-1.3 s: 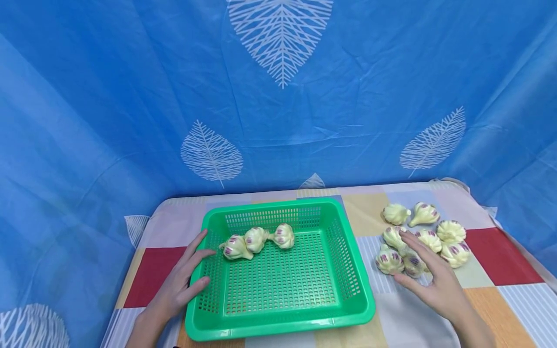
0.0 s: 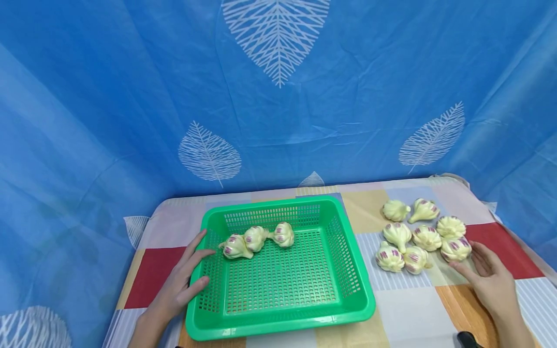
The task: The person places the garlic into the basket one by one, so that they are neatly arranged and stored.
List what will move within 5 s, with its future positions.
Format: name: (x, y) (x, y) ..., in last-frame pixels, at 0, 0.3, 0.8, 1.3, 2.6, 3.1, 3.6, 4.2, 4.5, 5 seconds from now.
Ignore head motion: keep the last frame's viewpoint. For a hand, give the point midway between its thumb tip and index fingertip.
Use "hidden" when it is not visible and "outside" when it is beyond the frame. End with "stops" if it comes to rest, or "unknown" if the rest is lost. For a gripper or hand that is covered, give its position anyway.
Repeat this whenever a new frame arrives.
garlic bulb with purple streaks: (456, 248) (456, 247) (460, 249) (471, 256) (413, 230) (369, 222) (324, 220) (297, 230) (302, 231) (308, 235)
right hand: (468, 251) (463, 245) (454, 247) (467, 253) (410, 231) (365, 225) (320, 227) (297, 238) (303, 240) (314, 244)

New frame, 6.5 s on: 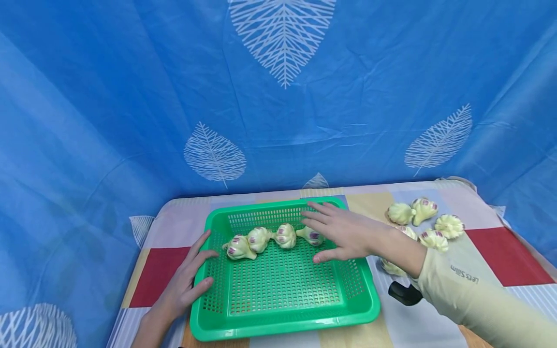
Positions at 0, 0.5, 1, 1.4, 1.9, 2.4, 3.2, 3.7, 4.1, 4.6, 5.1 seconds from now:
garlic bulb with purple streaks: (422, 265) (422, 265) (422, 265) (422, 265) (422, 265) (422, 265) (422, 255) (434, 257) (438, 253) (413, 243) (384, 234)
right hand: (308, 240) (330, 244) (364, 244) (388, 254) (429, 271) (439, 273) (422, 255) (437, 258) (441, 253) (419, 243) (387, 237)

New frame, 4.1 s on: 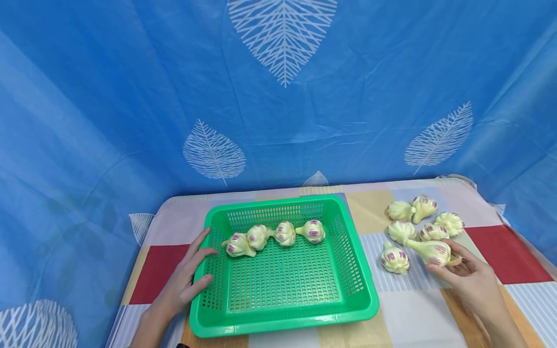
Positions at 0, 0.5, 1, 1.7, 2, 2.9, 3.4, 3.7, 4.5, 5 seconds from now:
garlic bulb with purple streaks: (436, 252) (412, 242) (384, 234) (330, 227) (306, 227) (250, 258) (240, 267) (236, 265) stops
right hand: (439, 252) (417, 242) (386, 235) (331, 231) (306, 232) (250, 265) (236, 263) (233, 265) (258, 262) (285, 257)

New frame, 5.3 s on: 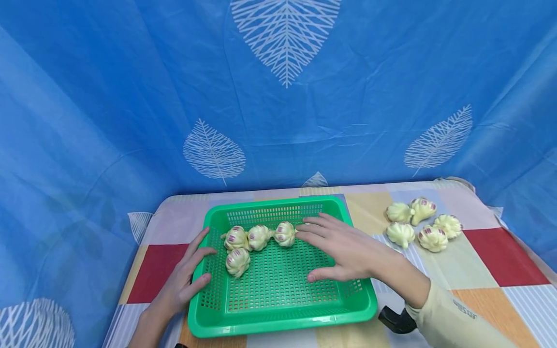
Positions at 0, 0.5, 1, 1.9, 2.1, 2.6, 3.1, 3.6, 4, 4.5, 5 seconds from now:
garlic bulb with purple streaks: (393, 259) (393, 259) (393, 259) (393, 259) (393, 259) (393, 258) (398, 255) (392, 239) (376, 227) (340, 221) (303, 228)
right hand: (302, 257) (337, 260) (371, 257) (403, 268) (398, 261) (390, 257) (396, 256) (390, 240) (372, 229) (336, 224) (296, 233)

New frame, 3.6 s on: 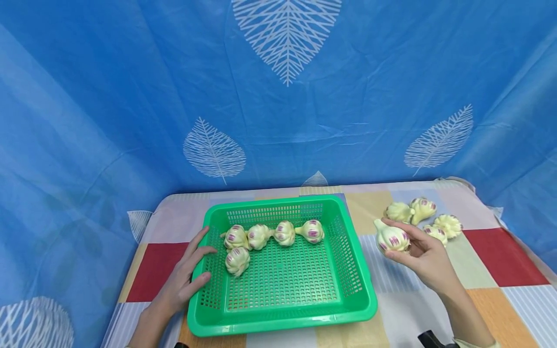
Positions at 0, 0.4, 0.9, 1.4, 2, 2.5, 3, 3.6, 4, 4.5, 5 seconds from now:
garlic bulb with purple streaks: (393, 239) (376, 226) (341, 220) (304, 228) (273, 255) (265, 268) (259, 269) (256, 267) stops
right hand: (390, 239) (373, 228) (337, 223) (297, 232) (267, 262) (265, 278) (259, 271) (255, 265) (268, 258) (309, 247) (362, 240)

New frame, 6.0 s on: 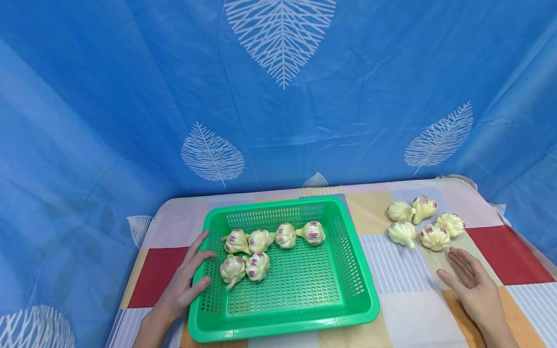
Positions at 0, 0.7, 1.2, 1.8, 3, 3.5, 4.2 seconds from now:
garlic bulb with purple streaks: (434, 237) (434, 238) (434, 236) (435, 237) (433, 237) (392, 238) (324, 234)
right hand: (450, 257) (443, 239) (433, 232) (432, 234) (434, 234) (390, 236) (320, 236)

